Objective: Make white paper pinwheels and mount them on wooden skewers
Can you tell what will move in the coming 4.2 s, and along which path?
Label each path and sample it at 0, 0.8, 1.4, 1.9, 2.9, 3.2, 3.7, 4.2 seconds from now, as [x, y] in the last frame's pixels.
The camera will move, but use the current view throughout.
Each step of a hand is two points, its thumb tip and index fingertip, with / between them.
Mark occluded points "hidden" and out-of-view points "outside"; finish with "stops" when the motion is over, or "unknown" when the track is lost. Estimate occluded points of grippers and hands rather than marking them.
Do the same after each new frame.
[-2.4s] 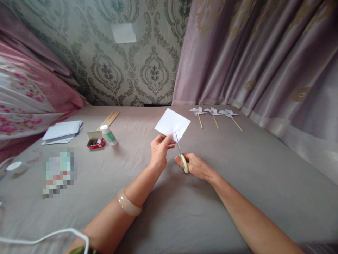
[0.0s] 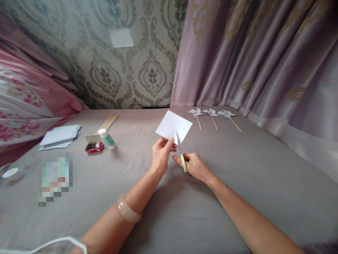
white paper square: [174, 127] [174, 128] [174, 128] [174, 129] [169, 127] [166, 127] [176, 139] [179, 145]
scissors with pale green handles: [181, 153] [181, 153] [181, 153] [181, 153] [178, 155] [187, 147] [203, 137] [200, 139]
left hand: [175, 138]/[173, 142] [175, 139]/[172, 143] [174, 138]/[171, 143] [173, 139]/[171, 143] [169, 136]/[165, 141] [166, 138]/[162, 141] [166, 144]/[167, 147] [168, 146]/[169, 150]
right hand: [173, 159]/[184, 167] [174, 159]/[184, 167] [174, 159]/[185, 166] [174, 159]/[185, 168] [172, 164]/[183, 170] [178, 151]/[185, 162] [192, 140]/[194, 146] [190, 146]/[193, 148]

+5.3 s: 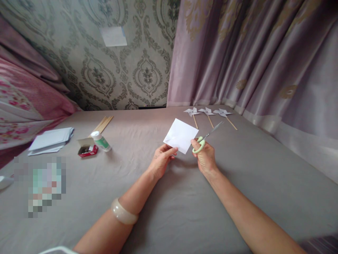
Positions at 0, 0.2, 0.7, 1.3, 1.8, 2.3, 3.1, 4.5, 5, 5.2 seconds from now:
white paper square: [181, 135] [180, 135] [166, 129] [164, 126] stops
scissors with pale green handles: [205, 138] [205, 138] [189, 143] [177, 155] stops
left hand: [179, 149]/[177, 147] [181, 150]/[179, 149] [171, 141]/[168, 142] [170, 138]/[167, 139] [170, 138]/[167, 139] [170, 139]/[167, 139] [170, 138]/[167, 139] [169, 137]/[167, 138] [169, 139]/[165, 135] [170, 140]/[165, 136]
right hand: [191, 140]/[194, 144] [191, 140]/[193, 144] [182, 144]/[184, 156] [171, 163]/[182, 169] stops

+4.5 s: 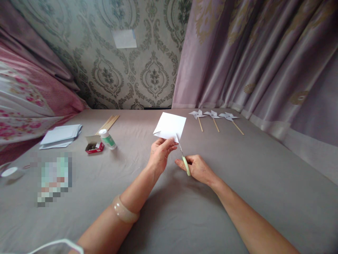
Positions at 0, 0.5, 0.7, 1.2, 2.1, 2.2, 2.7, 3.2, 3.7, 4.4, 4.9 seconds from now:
white paper square: [170, 127] [170, 126] [171, 127] [174, 129] [173, 130] [173, 130] [174, 130] [167, 128] [175, 133] [184, 146] [184, 143]
scissors with pale green handles: [183, 155] [182, 154] [182, 155] [184, 154] [183, 154] [183, 154] [183, 154] [182, 156] [204, 140] stops
left hand: [175, 139]/[173, 139] [175, 140]/[170, 136] [176, 141]/[171, 137] [178, 144]/[174, 140] [178, 144]/[174, 140] [178, 144]/[174, 140] [177, 143]/[173, 141] [173, 141]/[169, 140] [171, 143]/[172, 141] [173, 149]/[174, 150] [173, 144]/[173, 144]
right hand: [175, 163]/[187, 171] [175, 163]/[187, 170] [175, 163]/[187, 170] [175, 162]/[187, 169] [176, 160]/[189, 168] [176, 160]/[189, 168] [176, 159]/[185, 170] [178, 160]/[182, 173] [192, 144]/[194, 148] [194, 148]/[199, 151] [193, 148]/[199, 152]

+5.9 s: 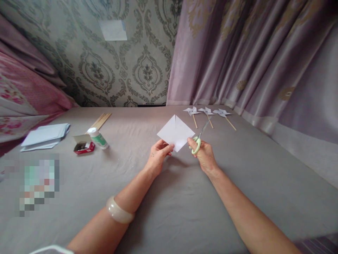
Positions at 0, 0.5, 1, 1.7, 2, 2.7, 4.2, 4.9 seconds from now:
white paper square: [176, 133] [164, 125] [165, 125] [165, 125] [165, 125] [164, 125] [167, 126] [168, 127]
scissors with pale green handles: [200, 136] [180, 151] [175, 154] [176, 154] stops
left hand: [175, 146]/[174, 142] [167, 138]/[164, 137] [169, 138]/[164, 137] [169, 138]/[165, 137] [168, 138]/[165, 137] [168, 138]/[165, 137] [171, 140]/[168, 137] [169, 139]/[167, 140]
right hand: [188, 139]/[192, 148] [173, 157]/[182, 167] [168, 163]/[182, 170] [168, 163]/[181, 170] [168, 163]/[181, 170] [169, 162]/[182, 170] [169, 158]/[183, 167] [169, 159]/[183, 167]

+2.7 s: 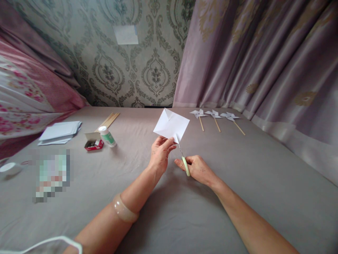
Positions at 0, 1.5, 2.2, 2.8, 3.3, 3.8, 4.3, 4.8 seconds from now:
white paper square: [172, 126] [175, 127] [175, 128] [174, 129] [176, 129] [174, 129] [173, 132] [182, 142]
scissors with pale green handles: [182, 155] [184, 153] [183, 153] [183, 153] [184, 154] [183, 155] [200, 144] [207, 138]
left hand: [175, 139]/[171, 138] [178, 141]/[175, 138] [176, 140]/[173, 141] [177, 140]/[172, 142] [178, 141]/[175, 143] [177, 141]/[174, 142] [171, 140]/[169, 142] [176, 147]/[178, 147]
right hand: [174, 163]/[187, 172] [175, 160]/[189, 169] [175, 160]/[189, 169] [176, 160]/[189, 170] [175, 160]/[185, 171] [175, 162]/[185, 172] [191, 144]/[190, 156] [194, 145]/[196, 147]

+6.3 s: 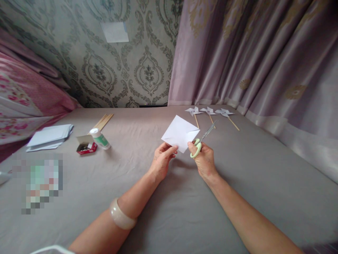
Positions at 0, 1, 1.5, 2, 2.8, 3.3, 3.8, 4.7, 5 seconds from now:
white paper square: [180, 133] [166, 127] [166, 127] [166, 127] [165, 126] [165, 127] [171, 130] stops
scissors with pale green handles: [201, 140] [180, 154] [178, 155] [178, 155] [178, 153] [178, 153] [181, 152] stops
left hand: [179, 147]/[177, 146] [168, 139]/[164, 140] [169, 139]/[165, 140] [169, 139]/[165, 141] [168, 139]/[165, 140] [168, 139]/[164, 141] [174, 143]/[171, 142] stops
right hand: [188, 143]/[192, 149] [174, 159]/[184, 169] [173, 159]/[183, 170] [172, 159]/[183, 170] [171, 161]/[184, 169] [170, 161]/[185, 168] [172, 159]/[184, 167] [172, 156]/[183, 167] [173, 156]/[183, 167]

